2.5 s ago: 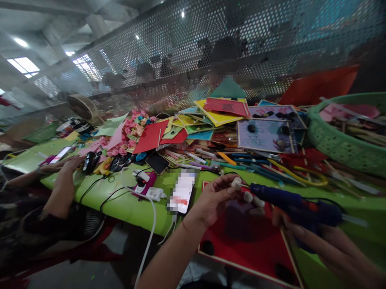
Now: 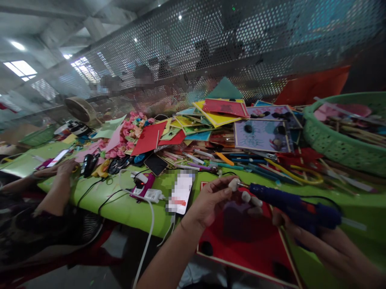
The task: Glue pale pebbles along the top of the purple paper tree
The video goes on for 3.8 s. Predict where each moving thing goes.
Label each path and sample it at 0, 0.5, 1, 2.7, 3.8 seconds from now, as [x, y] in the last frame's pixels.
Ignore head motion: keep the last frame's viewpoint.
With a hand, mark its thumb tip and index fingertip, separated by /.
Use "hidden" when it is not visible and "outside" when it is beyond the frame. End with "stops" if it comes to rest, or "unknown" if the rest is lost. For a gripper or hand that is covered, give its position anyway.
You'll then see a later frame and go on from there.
blue hot glue gun: [297, 208] [295, 208] hidden hidden [324, 210]
pale pebble: [234, 185] [234, 184] [234, 184] [236, 191] [237, 195]
left hand: [234, 189]/[235, 178] [235, 190]/[235, 178] [235, 190]/[236, 179] [236, 197]/[240, 191] [238, 199]/[241, 194]

